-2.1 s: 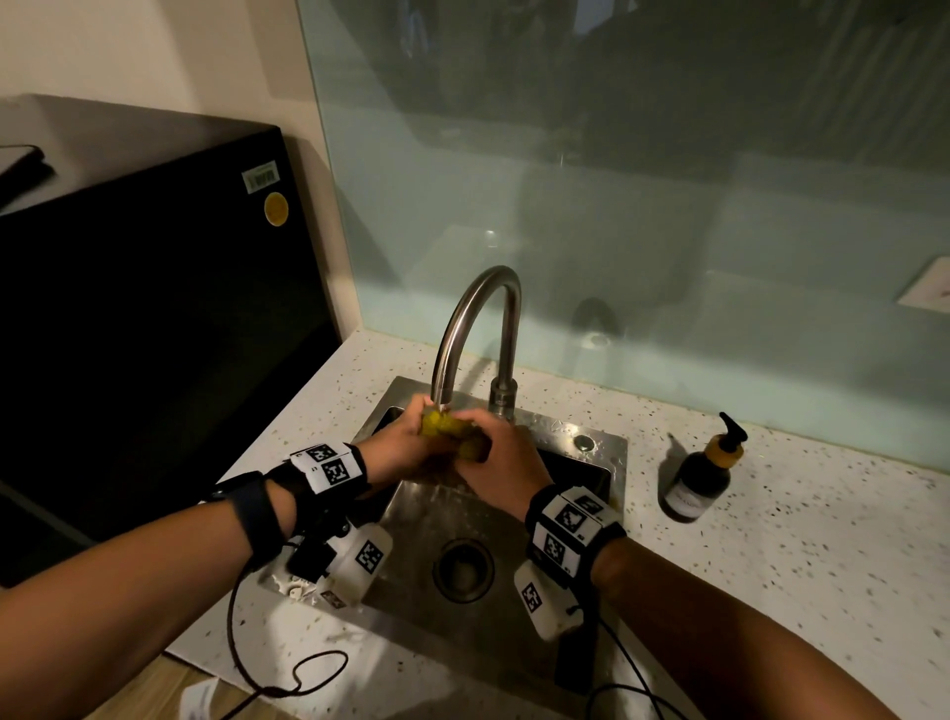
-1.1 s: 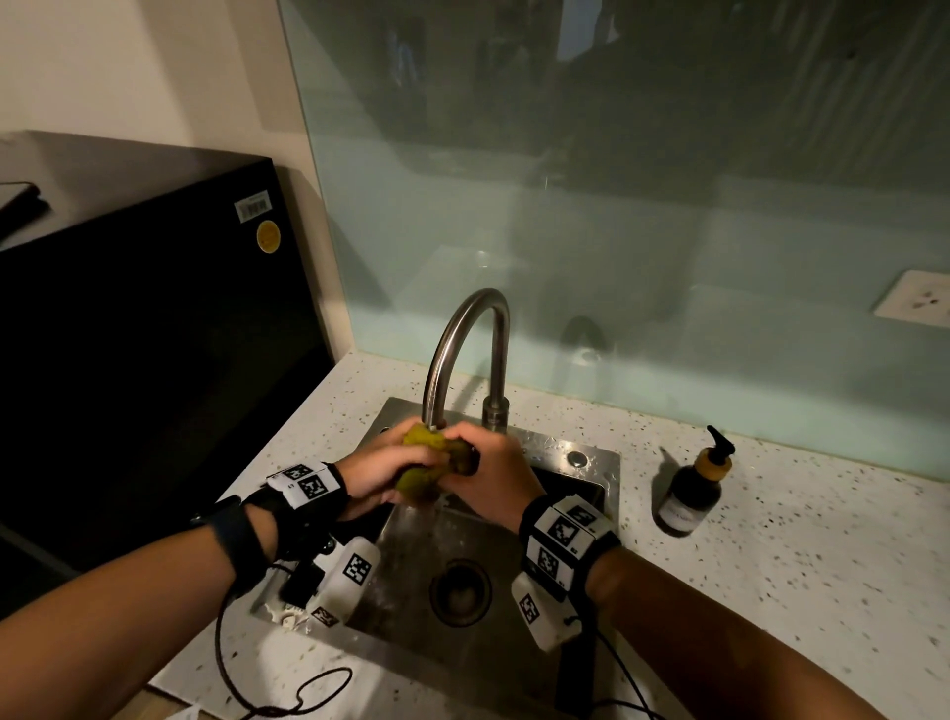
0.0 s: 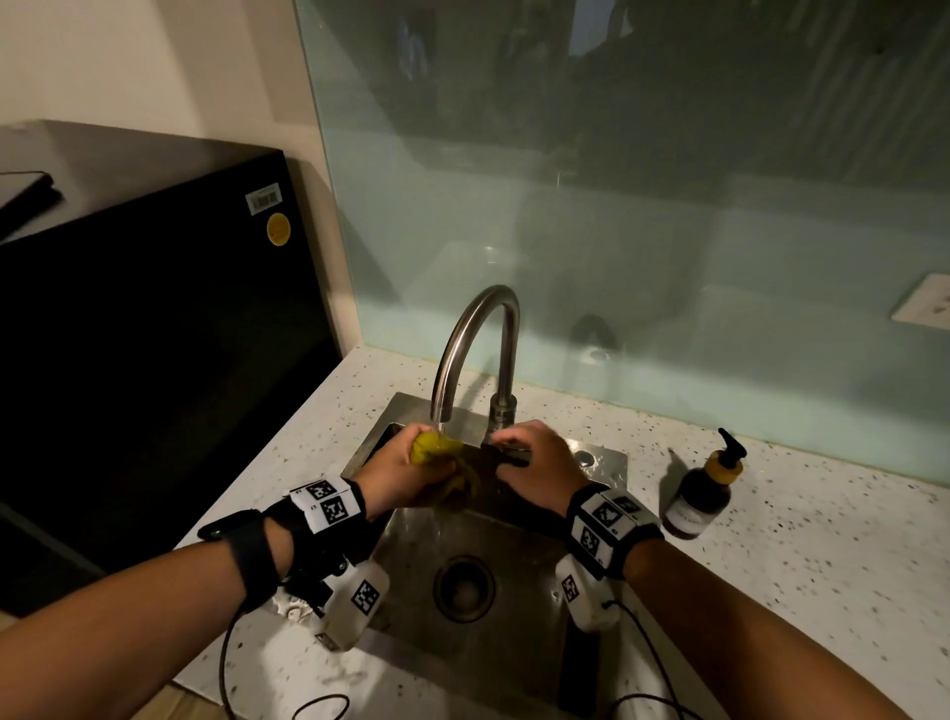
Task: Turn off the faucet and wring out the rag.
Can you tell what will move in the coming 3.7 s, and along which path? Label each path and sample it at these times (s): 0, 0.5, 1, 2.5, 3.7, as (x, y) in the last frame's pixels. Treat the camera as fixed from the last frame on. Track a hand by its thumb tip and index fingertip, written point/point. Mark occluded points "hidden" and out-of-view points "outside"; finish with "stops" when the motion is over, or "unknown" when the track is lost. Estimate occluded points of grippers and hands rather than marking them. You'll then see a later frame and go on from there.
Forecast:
yellow and gray rag: (442, 459) (440, 474) (437, 481) (529, 502) (505, 517)
left hand: (455, 464)/(448, 441) (452, 480)/(443, 452) (446, 479)/(438, 455) (524, 521)/(550, 475) (490, 522)/(489, 508)
right hand: (497, 460)/(493, 450) (534, 448)/(527, 451) (519, 431)/(530, 421) (513, 537)/(520, 460) (501, 554)/(506, 546)

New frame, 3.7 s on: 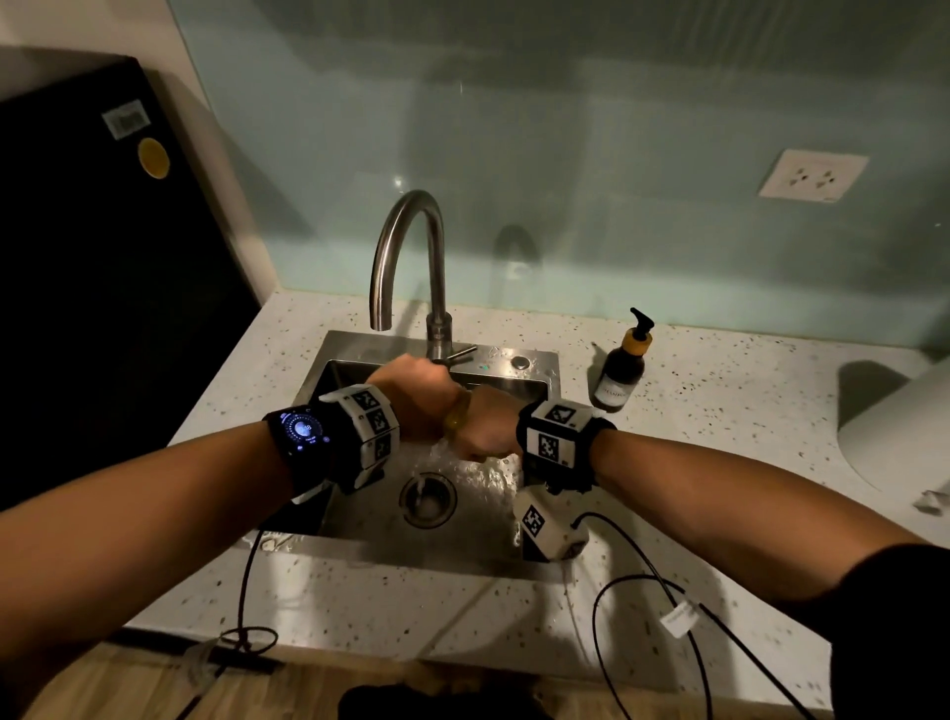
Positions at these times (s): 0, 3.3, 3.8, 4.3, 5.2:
yellow and gray rag: (457, 413) (477, 375) (455, 394) (472, 371) (492, 351)
left hand: (444, 419)/(441, 409) (467, 386)/(495, 341) (463, 385)/(469, 359) (453, 376)/(442, 373) (483, 361)/(495, 322)
right hand: (458, 444)/(462, 437) (467, 412)/(473, 403) (441, 427)/(461, 417) (470, 385)/(478, 389) (463, 394)/(467, 377)

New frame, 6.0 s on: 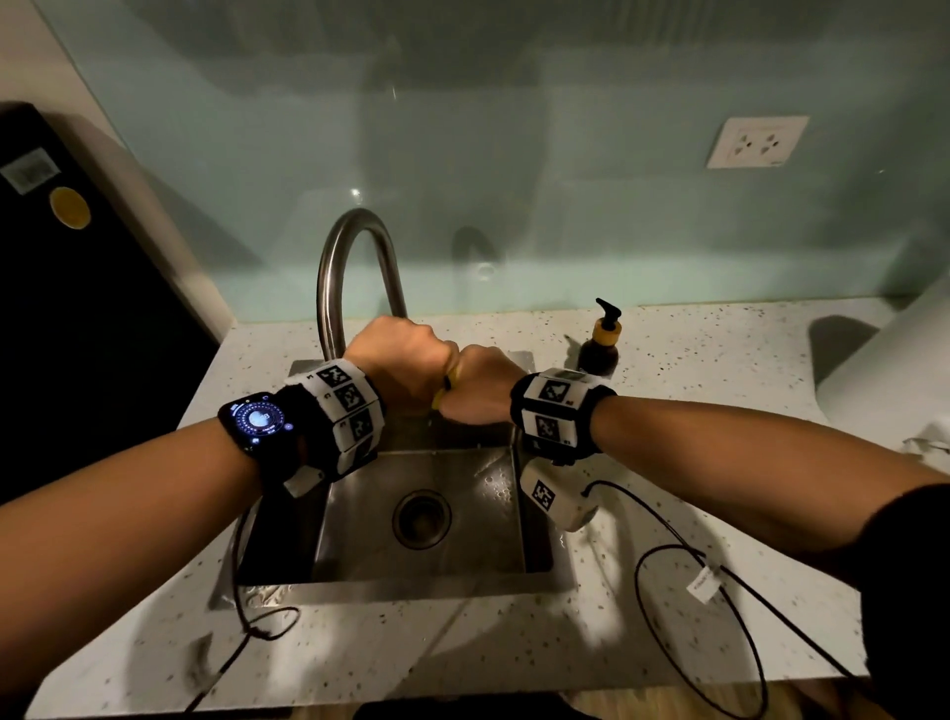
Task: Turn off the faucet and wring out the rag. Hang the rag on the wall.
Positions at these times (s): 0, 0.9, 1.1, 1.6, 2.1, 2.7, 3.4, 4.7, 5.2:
yellow and gray rag: (448, 379) (445, 398) (450, 389) (457, 358) (447, 381) (439, 388) (443, 380) (491, 360) (473, 403)
left hand: (434, 384)/(421, 373) (437, 399)/(431, 380) (443, 387)/(436, 361) (447, 373)/(472, 340) (446, 386)/(435, 367) (426, 403)/(435, 405) (434, 412)/(429, 368) (432, 375)/(451, 333) (440, 362)/(471, 335)

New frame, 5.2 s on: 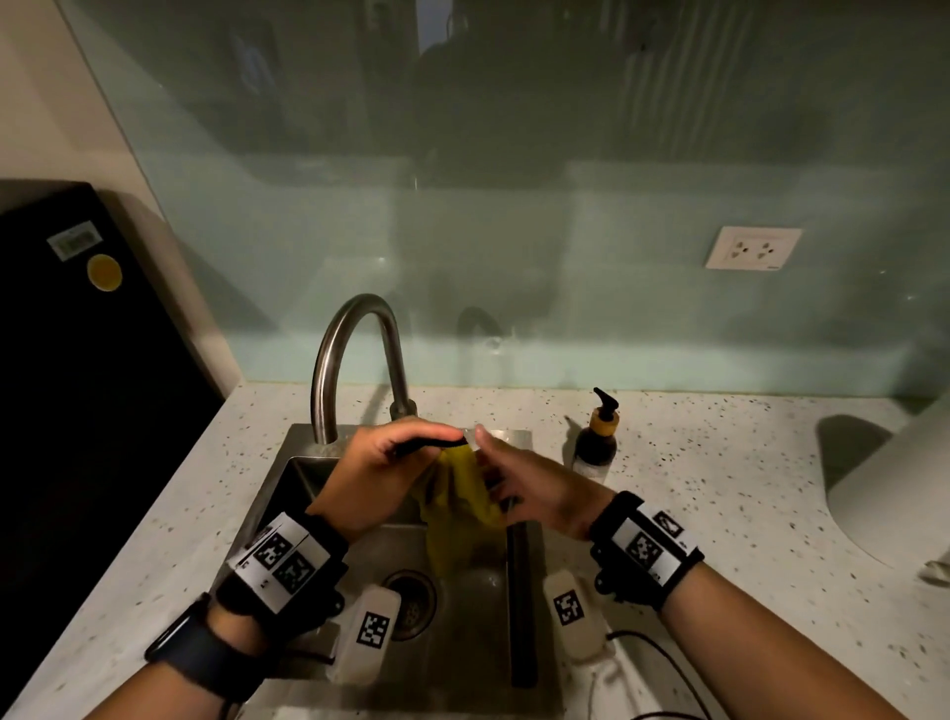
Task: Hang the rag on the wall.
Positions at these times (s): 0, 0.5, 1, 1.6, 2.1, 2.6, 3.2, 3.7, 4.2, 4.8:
yellow and gray rag: (457, 497) (430, 478) (458, 455) (468, 459) (458, 465) (440, 471) (429, 448) (506, 433) (448, 397) (479, 427)
left hand: (428, 450)/(460, 428) (424, 409)/(432, 369) (429, 410)/(441, 407) (456, 454)/(460, 416) (449, 420)/(453, 415) (411, 369)/(422, 363) (378, 323)/(387, 320) (488, 415)/(483, 400) (439, 333)/(437, 328) (465, 402)/(469, 330)
right hand: (470, 440)/(453, 474) (432, 507)/(418, 412) (485, 454)/(476, 455) (478, 490)/(473, 497) (476, 457)/(469, 431) (476, 426)/(482, 432) (501, 458)/(516, 472) (482, 399)/(485, 373) (466, 483)/(468, 411) (492, 356)/(495, 370)

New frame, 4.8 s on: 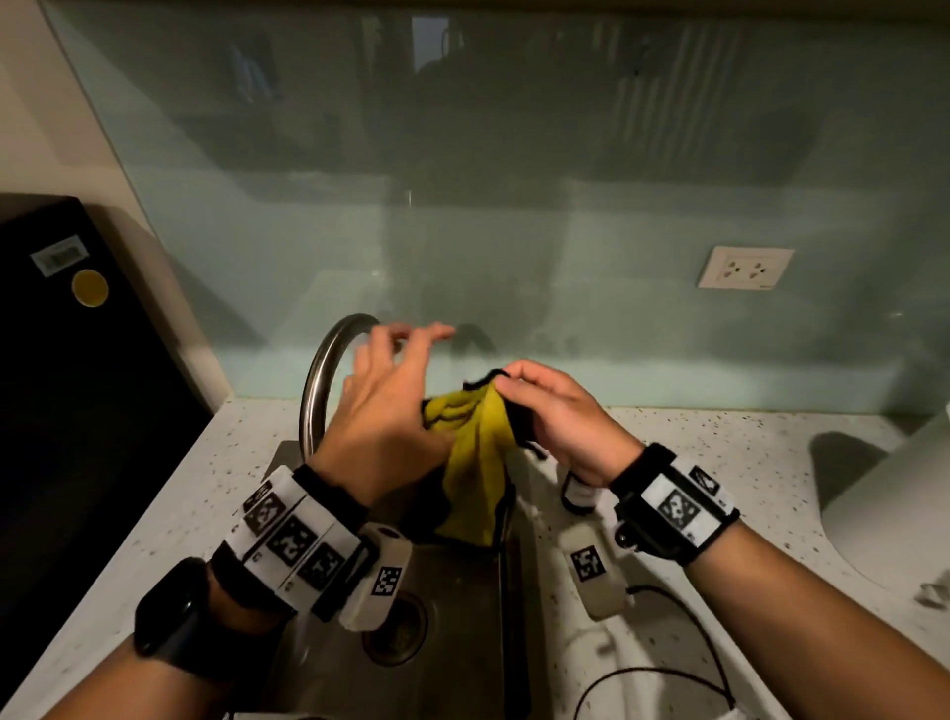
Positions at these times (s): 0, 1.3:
yellow and gray rag: (472, 453) (504, 487)
left hand: (458, 426)/(462, 353) (502, 345)/(499, 321)
right hand: (486, 380)/(489, 394) (489, 369)/(490, 368)

